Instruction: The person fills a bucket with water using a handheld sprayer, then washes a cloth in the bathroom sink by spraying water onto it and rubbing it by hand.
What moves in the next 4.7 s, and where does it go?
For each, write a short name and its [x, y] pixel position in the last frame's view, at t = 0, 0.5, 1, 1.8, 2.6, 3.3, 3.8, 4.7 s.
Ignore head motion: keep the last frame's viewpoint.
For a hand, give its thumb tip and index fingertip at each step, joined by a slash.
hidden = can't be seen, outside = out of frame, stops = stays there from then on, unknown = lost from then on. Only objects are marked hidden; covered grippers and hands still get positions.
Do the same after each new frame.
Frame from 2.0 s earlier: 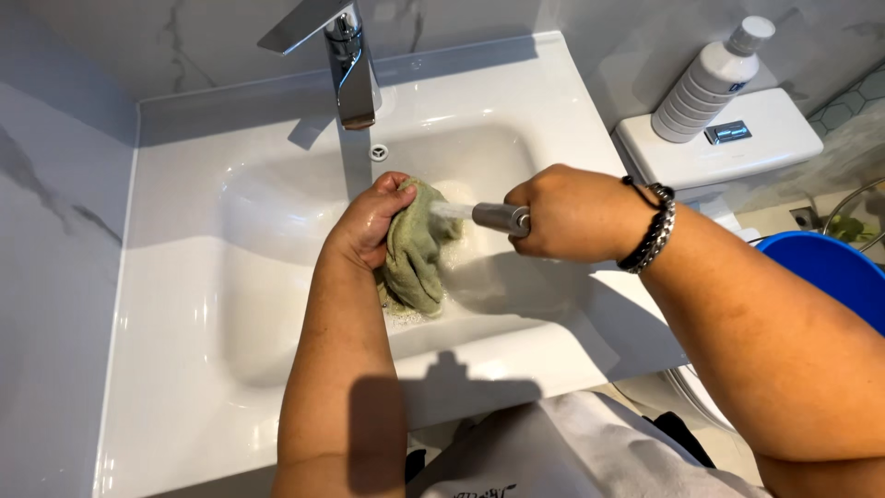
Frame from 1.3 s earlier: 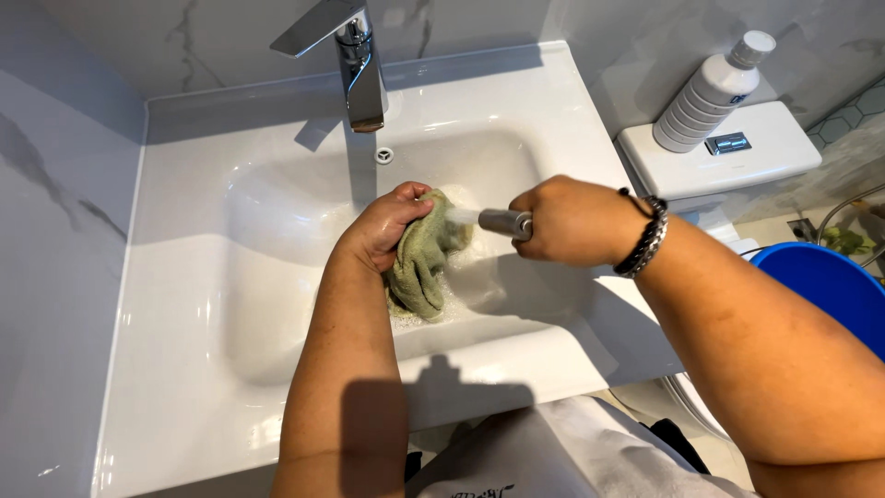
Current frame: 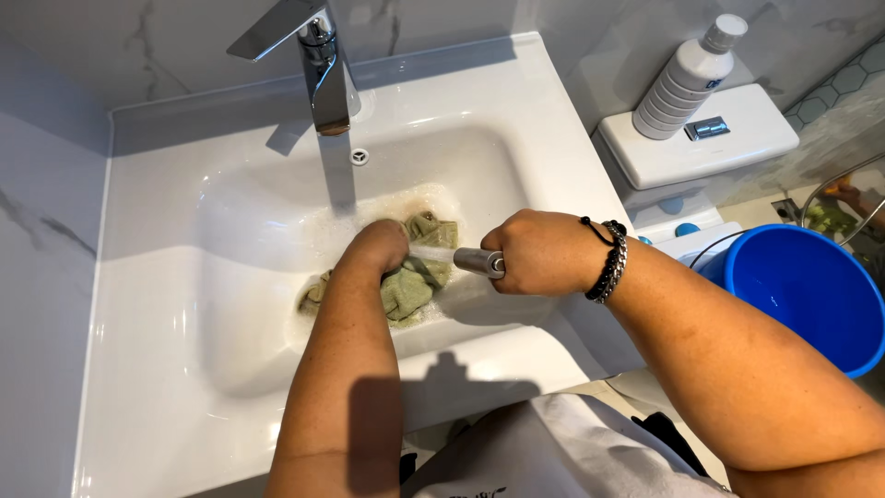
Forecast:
metal handheld sprayer: [480, 261] [489, 247] [485, 258] [486, 264] [484, 266] [486, 255] [488, 244] [498, 244]
left hand: [398, 242]/[403, 246] [415, 239]/[420, 223] [407, 240]/[407, 249] [410, 238]/[409, 205] [416, 218]/[412, 220] [414, 194]/[416, 198] [405, 189]/[411, 195] [399, 187]/[404, 191]
right hand: [500, 279]/[508, 273] [506, 266]/[516, 262] [505, 277]/[514, 273] [508, 285]/[514, 274] [506, 286]/[509, 275] [506, 277]/[516, 267] [509, 264]/[519, 256] [516, 262]/[525, 257]

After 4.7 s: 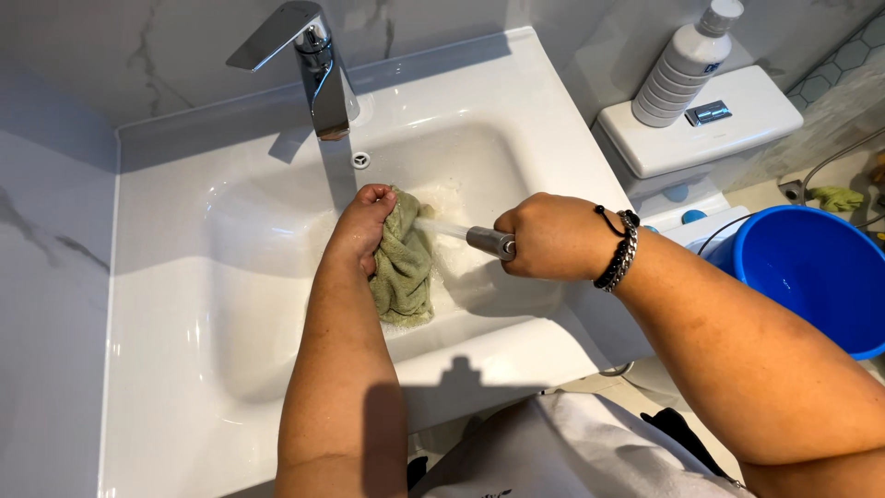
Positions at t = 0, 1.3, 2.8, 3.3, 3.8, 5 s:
green cloth: [402, 259] [425, 277] [428, 266] [427, 267] [417, 263] [415, 249]
metal handheld sprayer: [491, 242] [489, 259] [512, 252] [506, 259] [515, 250] [523, 261]
left hand: [393, 191]/[398, 195] [425, 243]/[430, 241] [437, 223]/[445, 222] [438, 216]/[445, 216] [425, 199]/[436, 201] [417, 183]/[429, 181]
right hand: [509, 258]/[519, 253] [511, 279]/[515, 268] [518, 269]/[533, 266] [516, 276]/[527, 272] [522, 267]/[533, 263] [542, 282]/[545, 274]

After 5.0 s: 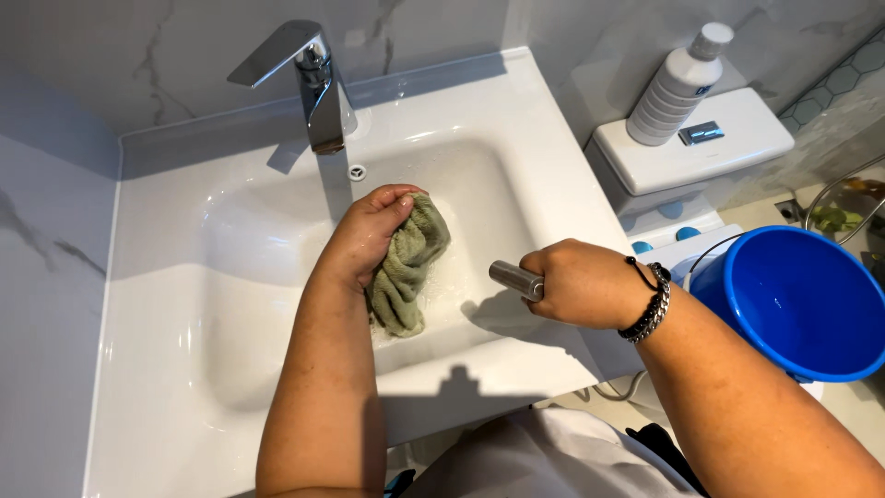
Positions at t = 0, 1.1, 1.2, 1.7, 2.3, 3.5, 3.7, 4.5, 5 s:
green cloth: [408, 263] [440, 225] [436, 228] [440, 201] [457, 225] [453, 239] [457, 239] [451, 237] [449, 235]
metal handheld sprayer: [516, 279] [524, 293] [524, 294] [527, 281] [533, 261] [509, 289] [512, 280] stops
left hand: [411, 196]/[423, 194] [400, 234]/[409, 228] [387, 239]/[389, 240] [444, 114]/[453, 115] [428, 186]/[435, 187] [450, 248]/[457, 235] [441, 243]/[451, 224] [420, 226]/[428, 196] [414, 219]/[422, 185]
right hand: [533, 302]/[537, 292] [538, 310]/[546, 305] [537, 312]/[546, 304] [537, 300]/[546, 293] [534, 285]/[551, 277] [527, 300]/[532, 297] [527, 295]/[534, 291] stops

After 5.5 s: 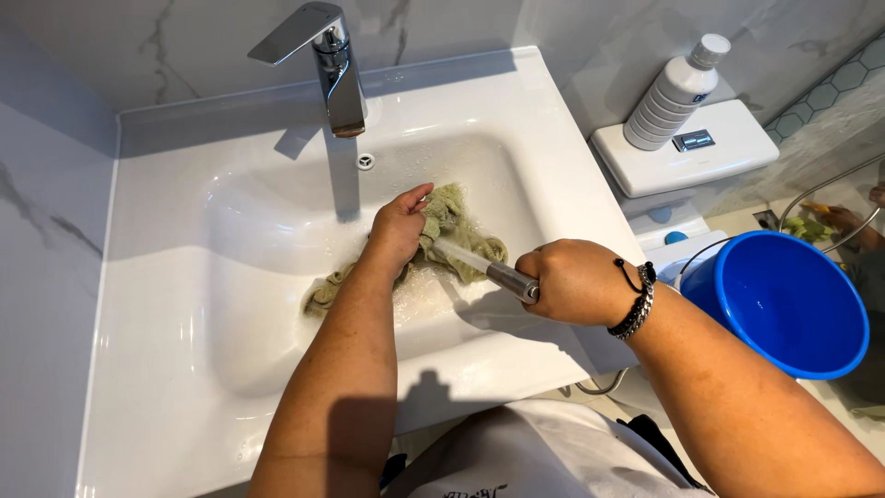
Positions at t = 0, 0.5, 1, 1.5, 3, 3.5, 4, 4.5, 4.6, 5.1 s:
left hand: [420, 221]/[430, 187] [418, 215]/[426, 180] [420, 215]/[425, 179] [416, 197]/[408, 169] [429, 206]/[421, 193] [433, 213]/[421, 210] [437, 243]/[426, 199] [444, 248]/[443, 211] [444, 249]/[448, 211] [443, 248]/[434, 205]

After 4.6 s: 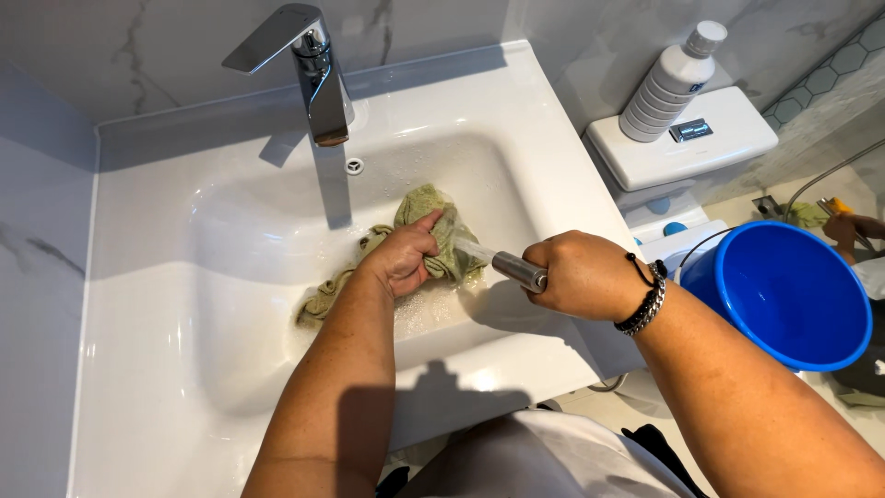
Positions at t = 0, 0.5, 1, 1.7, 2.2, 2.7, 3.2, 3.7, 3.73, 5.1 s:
metal handheld sprayer: [520, 270] [507, 289] [508, 290] [513, 282] [512, 289] [508, 290] [513, 274] [501, 276] stops
left hand: [439, 249]/[442, 210] [438, 249]/[427, 205] [443, 249]/[427, 206] [438, 243]/[420, 202] [422, 237]/[407, 199] [423, 237]/[409, 199] [422, 238]/[408, 204] [417, 228]/[415, 226] [416, 228]/[416, 228] [430, 220]/[437, 211]
right hand: [531, 288]/[541, 284] [526, 308]/[530, 299] [528, 308]/[533, 301] [530, 299]/[533, 291] [532, 306]/[535, 296] [532, 310]/[536, 301] [530, 292]/[535, 286] [518, 294]/[525, 287] stops

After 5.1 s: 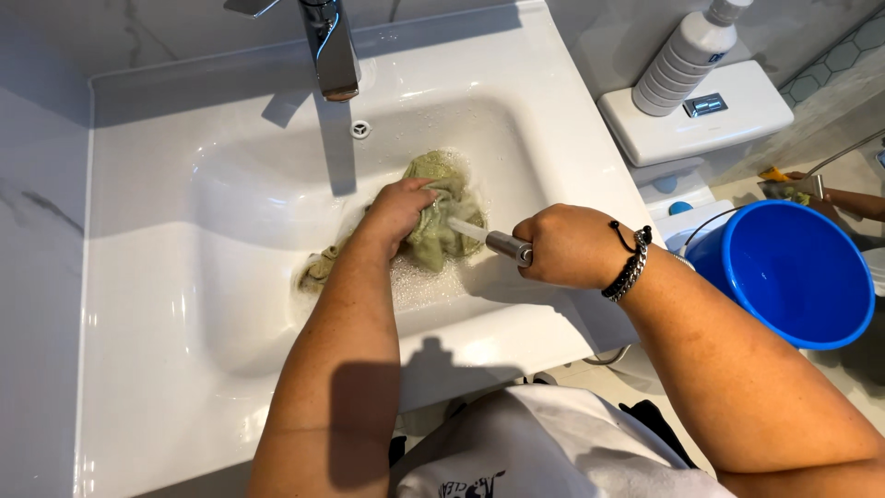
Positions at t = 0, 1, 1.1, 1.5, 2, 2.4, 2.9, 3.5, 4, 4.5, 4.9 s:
green cloth: [441, 210] [415, 216] [414, 218] [444, 212] [437, 218] [470, 152] [474, 83] [424, 212] stops
metal handheld sprayer: [509, 248] [523, 251] [537, 248] [565, 272] [627, 253] [642, 188] [592, 202] [497, 238] [478, 258] [482, 246] [486, 234]
left hand: [433, 192]/[440, 183] [363, 194]/[340, 185] [367, 211]/[351, 217] [394, 231]/[390, 226] [386, 206]/[399, 213] [477, 53]/[475, 57] outside [366, 166]/[379, 159] [380, 174]/[388, 165] stops
right hand: [525, 265]/[529, 258] [533, 271]/[545, 261] [543, 269]/[558, 257] [565, 303]/[590, 288] [620, 287]/[648, 271] [622, 230]/[669, 216] [571, 241]/[595, 224] [507, 255]/[517, 246] [493, 265]/[505, 263] [499, 260]/[509, 252] [505, 253]/[511, 243]

